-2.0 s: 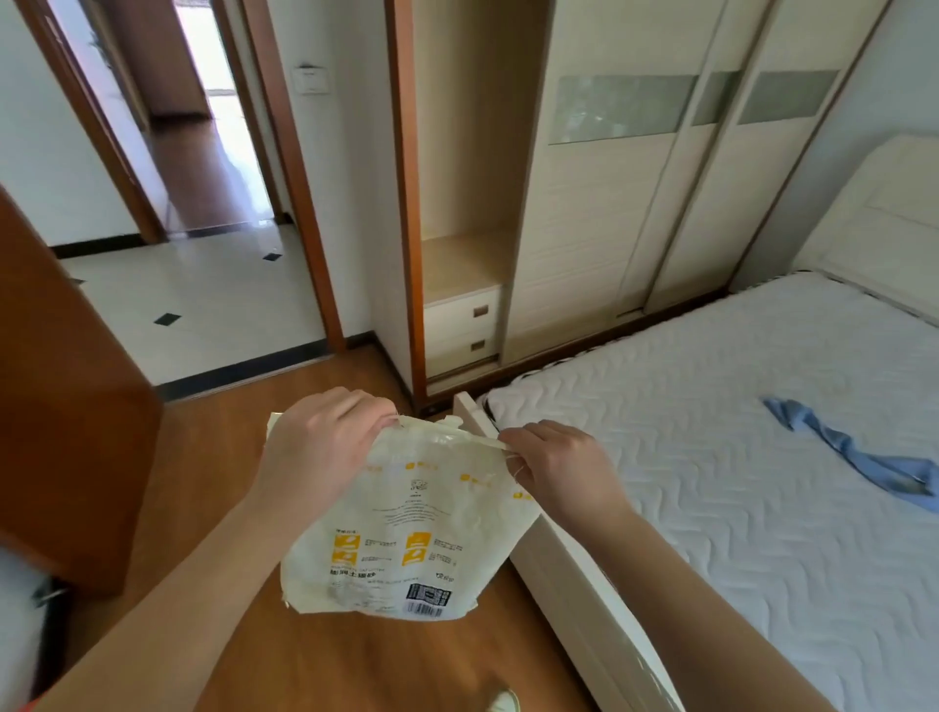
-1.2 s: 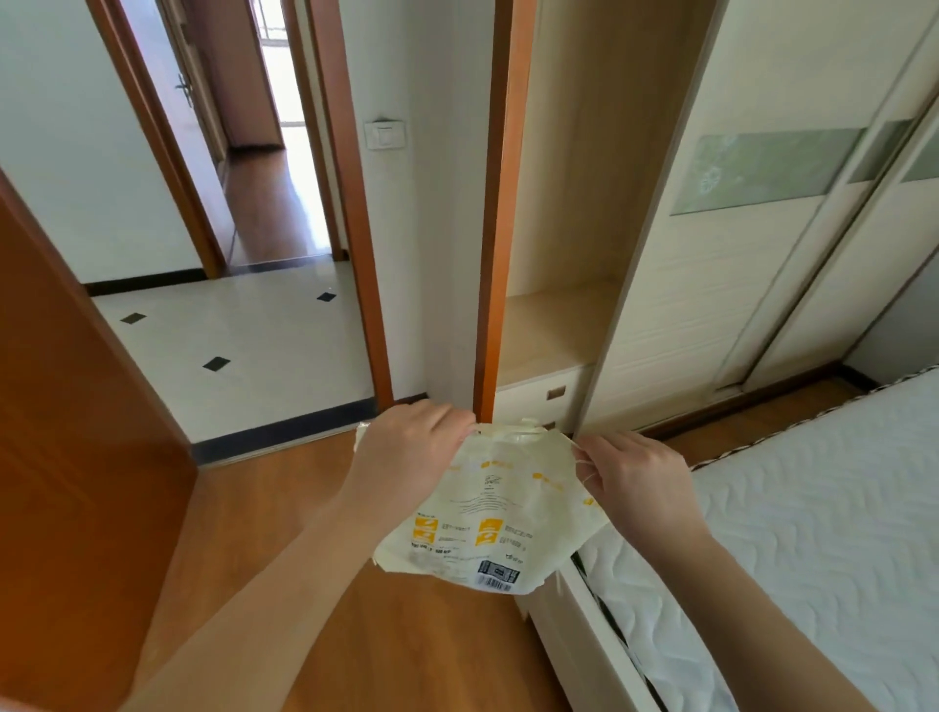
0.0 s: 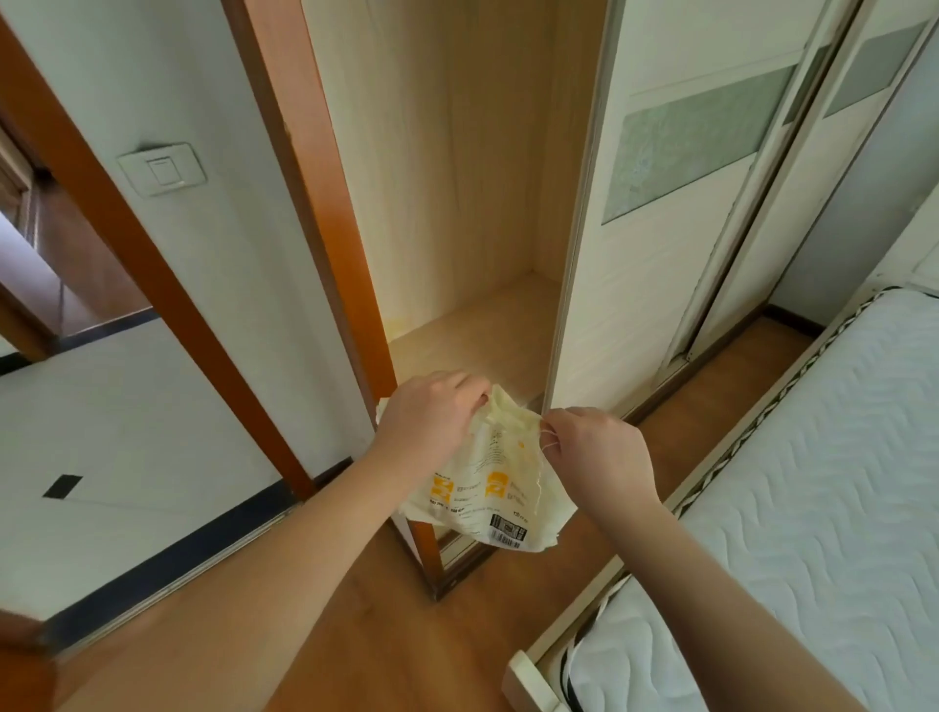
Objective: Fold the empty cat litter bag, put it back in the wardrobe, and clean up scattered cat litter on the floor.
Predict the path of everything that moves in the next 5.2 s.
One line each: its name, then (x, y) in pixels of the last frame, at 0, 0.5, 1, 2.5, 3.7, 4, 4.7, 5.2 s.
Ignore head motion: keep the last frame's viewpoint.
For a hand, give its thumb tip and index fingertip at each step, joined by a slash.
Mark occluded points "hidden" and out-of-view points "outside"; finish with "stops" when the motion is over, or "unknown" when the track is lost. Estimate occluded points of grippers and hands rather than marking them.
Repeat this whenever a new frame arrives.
white and yellow cat litter bag: (477, 473) (480, 433) (493, 410) (384, 338) (374, 333) (376, 329) (443, 416) (443, 416)
left hand: (475, 401)/(480, 401) (466, 325)/(464, 327) (483, 275)/(484, 273) (365, 259)/(368, 255) (382, 297)/(365, 274) (393, 281)/(372, 270) (433, 292)/(411, 295) (443, 328)/(425, 319)
right hand: (563, 444)/(566, 451) (532, 350)/(528, 355) (532, 292)/(526, 294) (424, 241)/(414, 248) (412, 283)/(401, 264) (406, 266)/(401, 253) (442, 298)/(436, 296) (463, 328)/(454, 313)

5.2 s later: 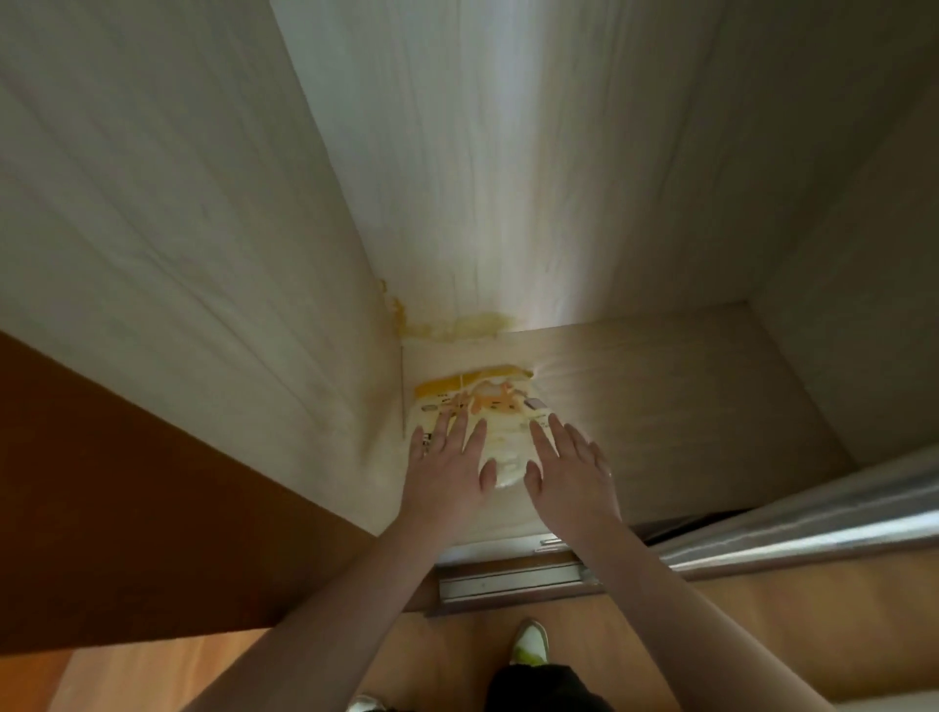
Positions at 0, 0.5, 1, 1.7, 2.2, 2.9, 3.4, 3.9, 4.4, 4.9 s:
left hand: (495, 452)/(483, 411) (497, 535)/(489, 484) (502, 560)/(501, 511) outside/(497, 696) outside unknown
right hand: (530, 459)/(535, 416) (524, 548)/(534, 501) (532, 573)/(545, 525) outside outside unknown

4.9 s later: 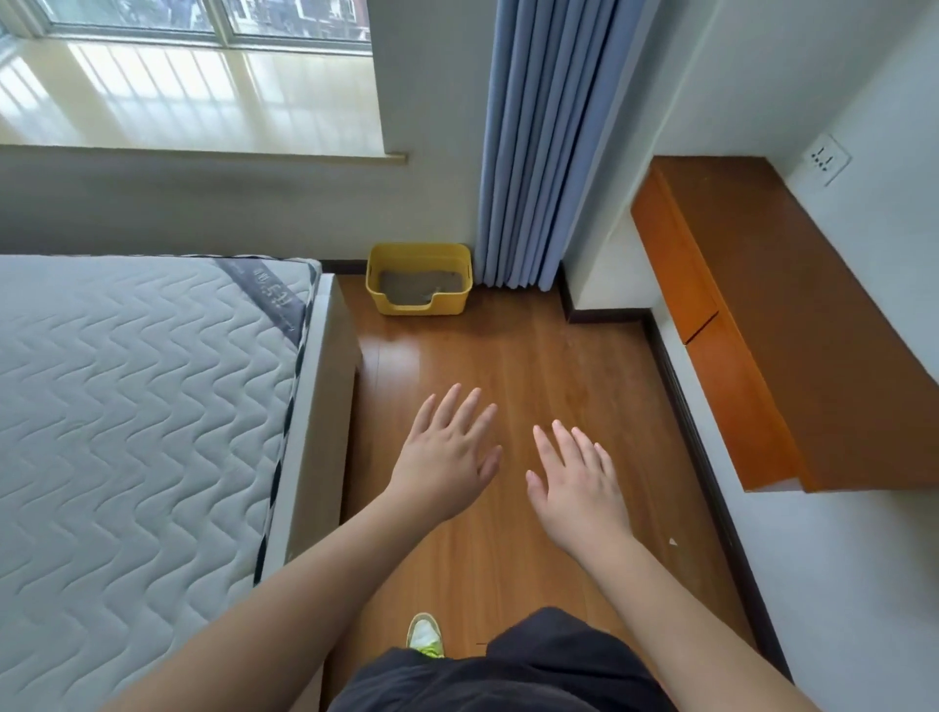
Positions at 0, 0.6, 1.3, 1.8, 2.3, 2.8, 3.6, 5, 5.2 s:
left hand: (503, 441)/(494, 396) (542, 275)/(529, 255) (485, 235)/(477, 214) (477, 216)/(465, 205) (485, 245)/(476, 231) (493, 296)/(490, 283) (496, 300)/(497, 305) (492, 306)/(510, 313) (491, 306)/(508, 312)
right hand: (531, 463)/(540, 418) (567, 305)/(567, 280) (515, 244)/(516, 227) (502, 234)/(503, 221) (513, 269)/(509, 256) (514, 316)/(509, 303) (530, 320)/(533, 316) (506, 309)/(507, 309) (505, 311)/(508, 311)

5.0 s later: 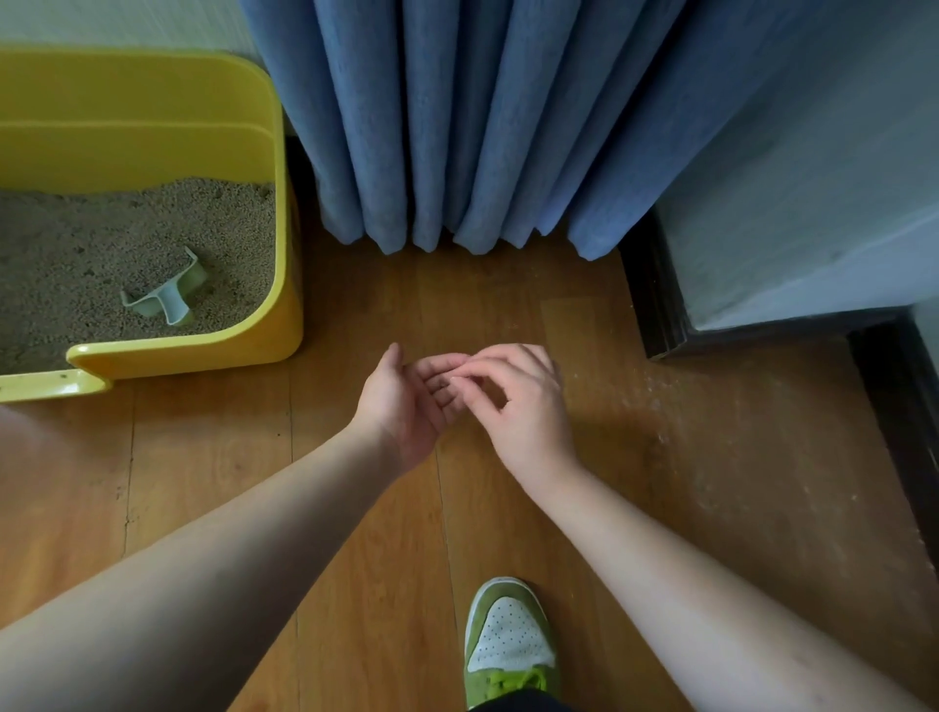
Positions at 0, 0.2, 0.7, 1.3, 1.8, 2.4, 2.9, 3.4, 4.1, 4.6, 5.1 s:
small grey cat litter granules: (449, 377) (448, 384) (442, 377) (436, 300) (397, 338) (397, 344) (400, 372) (401, 402) (407, 406) (394, 403) (470, 418)
left hand: (397, 346)/(471, 367) (395, 345)/(466, 364) (398, 343)/(467, 362) (390, 267)/(459, 274) (357, 309)/(419, 310) (355, 317)/(417, 318) (362, 341)/(421, 349) (365, 368)/(428, 379) (373, 373)/(434, 378) (365, 372)/(423, 373) (449, 387)/(501, 398)
right hand: (458, 378)/(460, 371) (452, 383)/(463, 378) (460, 355)/(456, 349) (530, 274)/(537, 262) (552, 285)/(542, 285) (547, 274)/(536, 278) (422, 345)/(420, 346) (422, 387)/(425, 383) (500, 351)/(508, 333) (505, 338)/(503, 342) (513, 387)/(512, 384)

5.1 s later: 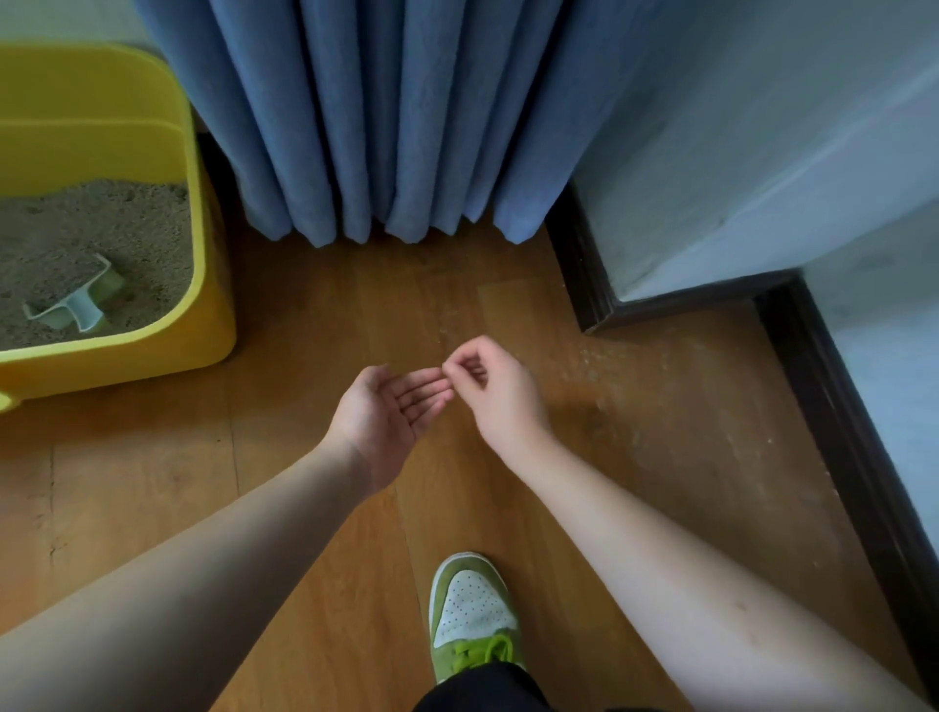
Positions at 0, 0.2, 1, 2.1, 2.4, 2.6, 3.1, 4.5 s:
small grey cat litter granules: (414, 401) (438, 399) (534, 392) (500, 371) (512, 373) (521, 375) (502, 317) (451, 379)
left hand: (390, 372)/(443, 379) (443, 380)/(494, 395) (511, 366)/(563, 378) (478, 344)/(529, 352) (496, 348)/(544, 361) (501, 344)/(554, 357) (481, 291)/(531, 298) (432, 352)/(480, 356)
right hand: (451, 365)/(450, 363) (470, 410)/(468, 403) (610, 382)/(607, 373) (590, 335)/(591, 332) (530, 365)/(529, 354) (559, 348)/(553, 340) (549, 313)/(566, 284) (534, 353)/(532, 342)

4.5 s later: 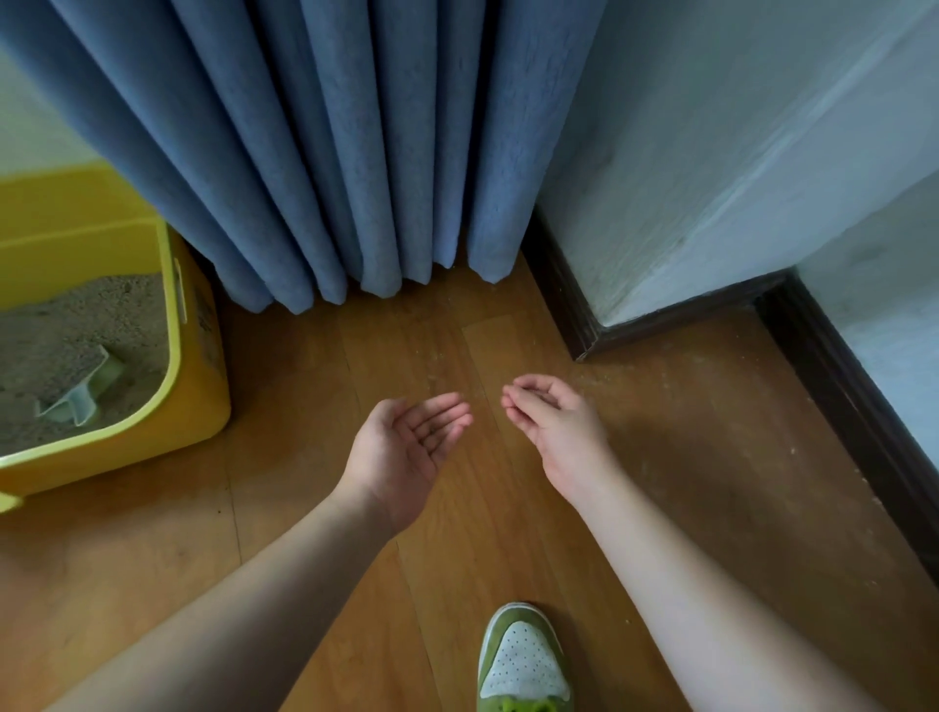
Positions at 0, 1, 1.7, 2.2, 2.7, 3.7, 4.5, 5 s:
small grey cat litter granules: (431, 430) (429, 439) (470, 476) (457, 467) (465, 430) (501, 459) (590, 509) (504, 616)
left hand: (409, 405)/(458, 403) (407, 410)/(459, 408) (458, 440)/(508, 447) (446, 435)/(492, 438) (450, 402)/(502, 402) (490, 430)/(547, 431) (579, 476)/(643, 488) (481, 568)/(557, 566)
right hand: (512, 394)/(511, 382) (546, 413)/(538, 426) (583, 472)/(572, 483) (583, 410)/(579, 404) (582, 390)/(585, 383) (607, 471)/(600, 484) (678, 534)/(667, 548) (729, 567)/(667, 552)

